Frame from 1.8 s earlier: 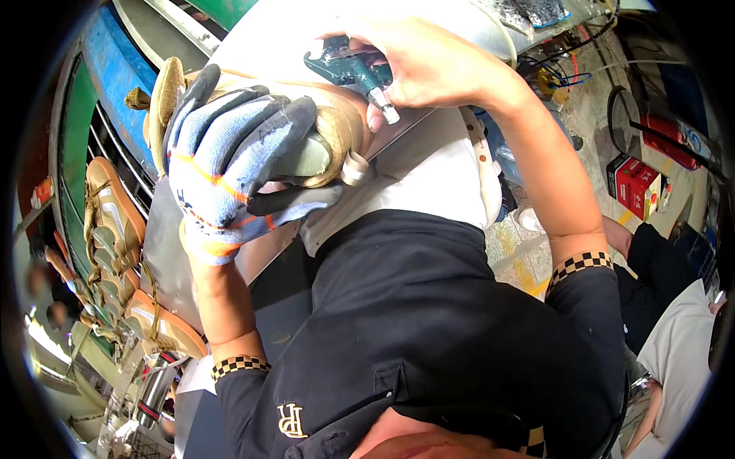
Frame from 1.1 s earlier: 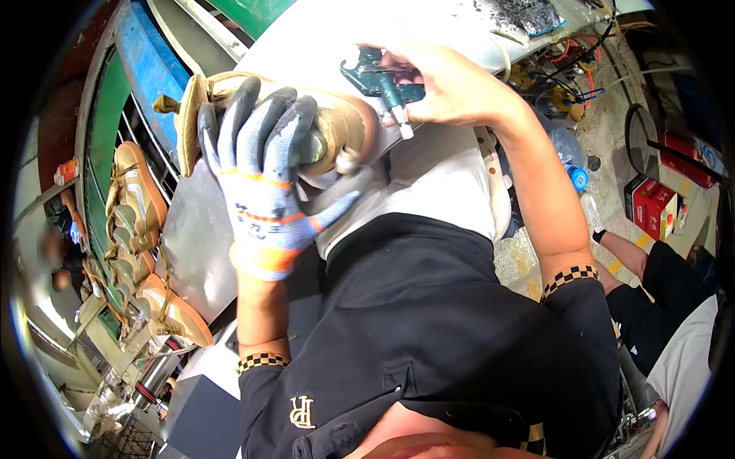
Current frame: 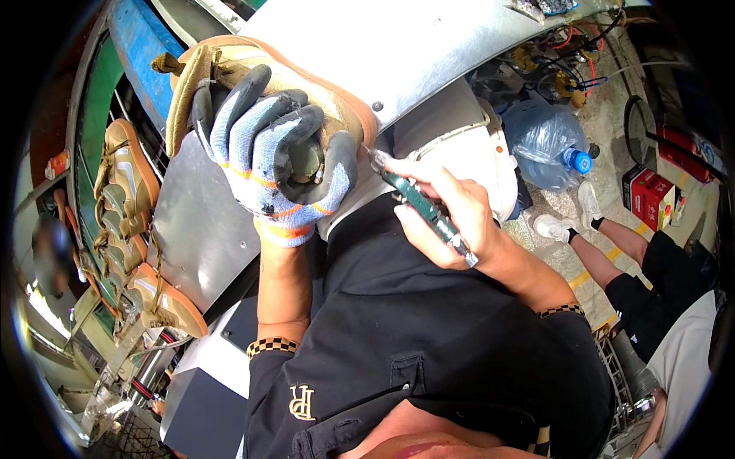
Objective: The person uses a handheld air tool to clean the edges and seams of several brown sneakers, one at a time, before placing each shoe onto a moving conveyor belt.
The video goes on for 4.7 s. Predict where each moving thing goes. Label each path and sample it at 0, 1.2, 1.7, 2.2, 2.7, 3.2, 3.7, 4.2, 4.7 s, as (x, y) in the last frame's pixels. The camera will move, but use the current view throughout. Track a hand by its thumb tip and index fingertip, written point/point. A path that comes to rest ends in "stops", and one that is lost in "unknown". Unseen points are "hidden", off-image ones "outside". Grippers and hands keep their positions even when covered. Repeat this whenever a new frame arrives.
dark green handheld air tool: (420, 204) (541, 24) (533, 9) outside (520, 74) outside (363, 71) (364, 93) (323, 113)
brown sneaker with gum sole: (131, 166) (131, 166) (120, 181) (109, 238) (150, 182) (108, 111) (154, 75) (212, 114) (231, 177)
right hand: (408, 212)/(396, 165) (534, 8)/outside outside outside (500, 92)/(482, 32) unknown

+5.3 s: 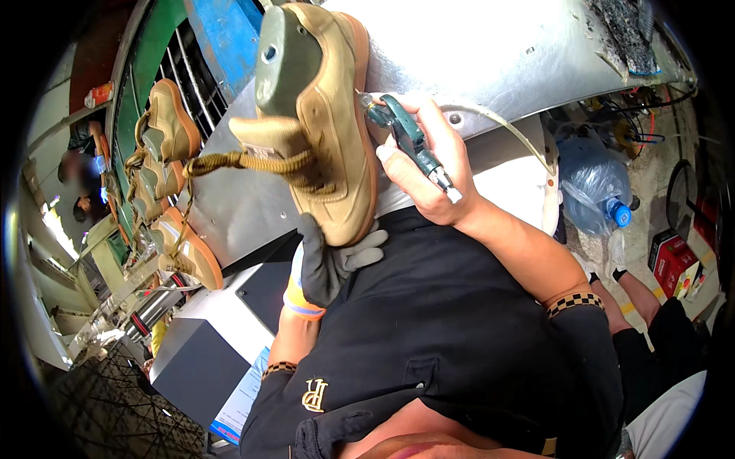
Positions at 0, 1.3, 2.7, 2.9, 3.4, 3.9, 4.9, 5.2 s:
dark green handheld air tool: (407, 135) (510, 186) (576, 38) (590, 54) (606, 68) (589, 46) (432, 152) (390, 30)
brown sneaker with gum sole: (316, 126) (346, 138) hidden hidden hidden hidden hidden hidden
brown sneaker with gum sole: (170, 120) (170, 120) (170, 120) (170, 120) (189, 104) (122, 179) (112, 315) (99, 161)
left hand: (302, 216)/(355, 205) (474, 168)/(495, 150) unknown
right hand: (387, 148)/(381, 104) (476, 186)/(489, 131) (559, 42)/(557, 6) (576, 51)/(577, 22) (594, 63)/(599, 32) (574, 40)/(579, 7) (417, 177)/(305, 19) (363, 75)/outside

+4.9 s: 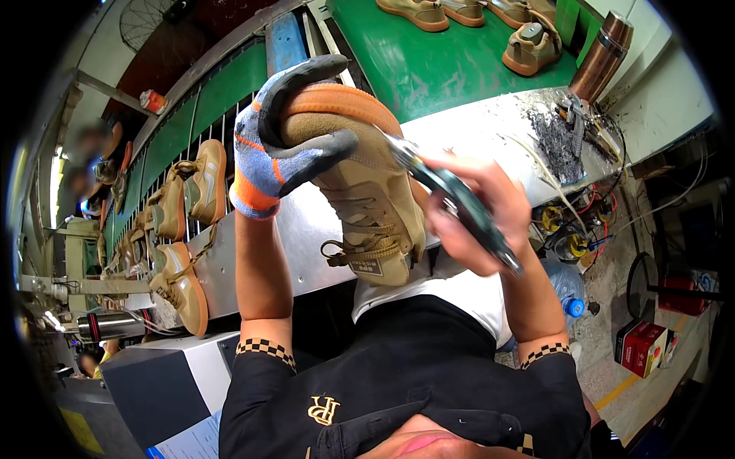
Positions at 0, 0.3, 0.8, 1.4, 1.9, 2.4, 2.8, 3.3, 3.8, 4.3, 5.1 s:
dark green handheld air tool: (454, 197) (434, 162) (442, 225) (412, 220) (418, 238) (445, 253) (460, 278) (489, 243) (443, 292) (538, 182) (545, 188)
brown sneaker with gum sole: (356, 184) (345, 142) (353, 153) (320, 213) (345, 235) (368, 210) (373, 213) (380, 229) (382, 227) (357, 203) (409, 28)
left hand: (340, 136)/(323, 61) (310, 91)/(312, 55) (269, 85)/(285, 67) (238, 227)/(257, 218) (304, 294)/(325, 290) (344, 264)/(388, 276) (368, 258)/(418, 283) (430, 211)/(491, 235) (296, 286)/(284, 231) (295, 237)/(304, 214) (262, 73)/(252, 70)
right hand: (445, 211)/(433, 151) (418, 180)/(408, 136) (429, 233)/(421, 202) (402, 225)/(401, 202) (406, 247)/(407, 218) (431, 264)/(425, 241) (447, 289)/(441, 264) (470, 252)/(472, 226) (433, 300)/(446, 258) (526, 183)/(526, 162) (539, 182)/(550, 164)

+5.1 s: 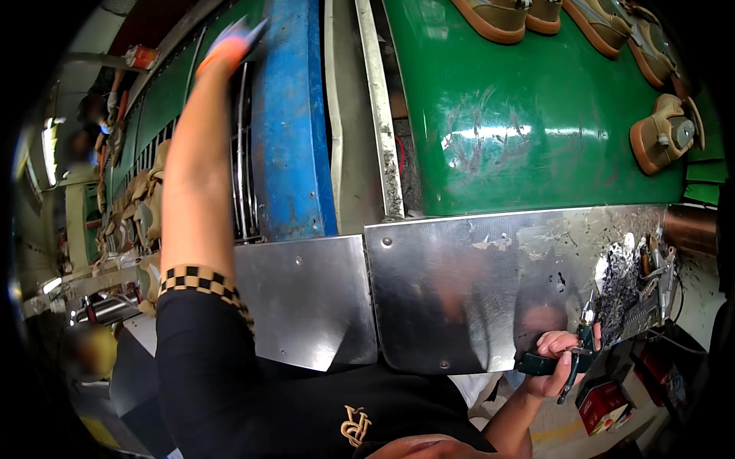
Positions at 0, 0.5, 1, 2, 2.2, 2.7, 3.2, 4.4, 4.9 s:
dark green handheld air tool: (572, 356) (578, 343) (610, 348) (464, 410) (451, 390) (445, 371) (412, 359) (448, 402) (481, 404)
brown sneaker with gum sole: (183, 216) (173, 215) (298, 349) (348, 343) (345, 290) (320, 250) (292, 280) (372, 316) (379, 333)
left hand: (254, 39)/(245, 31) (162, 195)/(146, 154) (190, 379)/(146, 337) (262, 360)/(249, 230) (206, 234)/(264, 135) (199, 222)/(238, 188) (237, 335)/(249, 315) (357, 371)/(401, 382) (434, 356)/(492, 373)
right hand: (569, 354)/(596, 318) (575, 335)/(601, 303) (595, 339)/(614, 317) (439, 410)/(462, 386) (430, 392)/(447, 363) (428, 376)/(434, 345) (398, 367)/(409, 336) (431, 409)/(434, 383) (461, 404)/(483, 374)

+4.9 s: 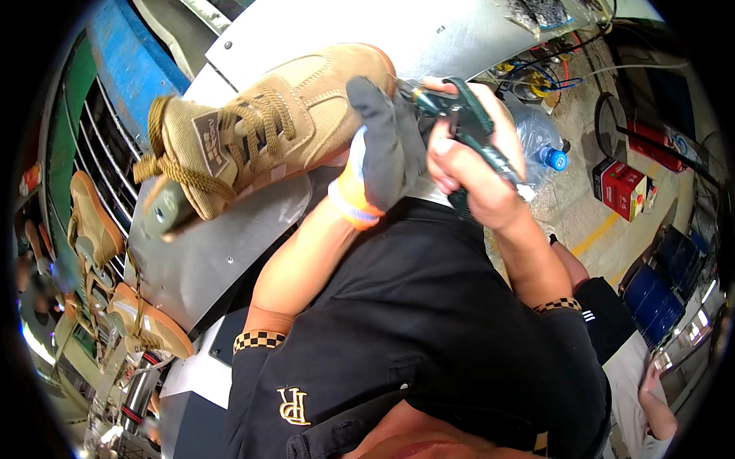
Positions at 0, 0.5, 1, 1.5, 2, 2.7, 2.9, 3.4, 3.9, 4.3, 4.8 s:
dark green handheld air tool: (465, 126) (399, 200) (399, 182) (504, 23) (528, 47) (527, 38) (523, 35) (555, 27) (467, 142) outside outside
brown sneaker with gum sole: (270, 129) (272, 130) (277, 157) hidden hidden hidden hidden hidden hidden hidden hidden
brown sneaker with gum sole: hidden hidden (88, 210) (88, 210) (88, 210) (76, 211) (61, 261) (134, 313) (112, 251) (81, 189) (85, 158)
left hand: (332, 84)/(455, 105) (175, 380)/(134, 275) (287, 286)/(220, 248) unknown
right hand: (438, 141)/(430, 87) (383, 215)/(388, 148) (383, 203)/(375, 140) (482, 31)/outside (521, 47)/(520, 7) (518, 29)/outside (511, 20)/outside (541, 14)/outside (437, 169)/(405, 63) unknown

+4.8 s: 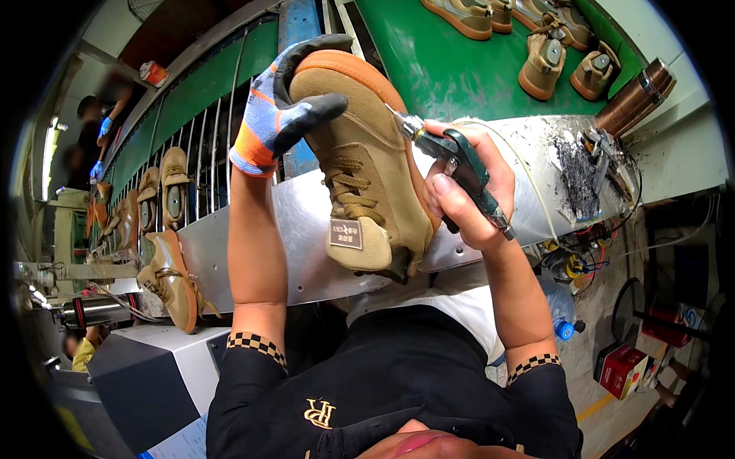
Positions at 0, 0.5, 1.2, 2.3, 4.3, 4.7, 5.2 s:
dark green handheld air tool: (459, 166) (456, 239) (424, 235) (474, 270) (492, 290) (491, 241) (463, 219)
brown sneaker with gum sole: (365, 166) (359, 177) (314, 215) (348, 233) (385, 226) (388, 215) (382, 207)
left hand: (341, 102)/(342, 45) (304, 80)/(314, 49) (236, 214)/(256, 204) (328, 288)/(375, 300) (442, 230)/(491, 271) (295, 290)/(257, 207) (338, 259)/(315, 218)
right hand: (437, 183)/(428, 133) (441, 248)/(438, 212) (410, 241)/(409, 218) (458, 274)/(449, 247) (474, 293)/(481, 263) (478, 243)/(476, 216) (447, 223)/(448, 197)

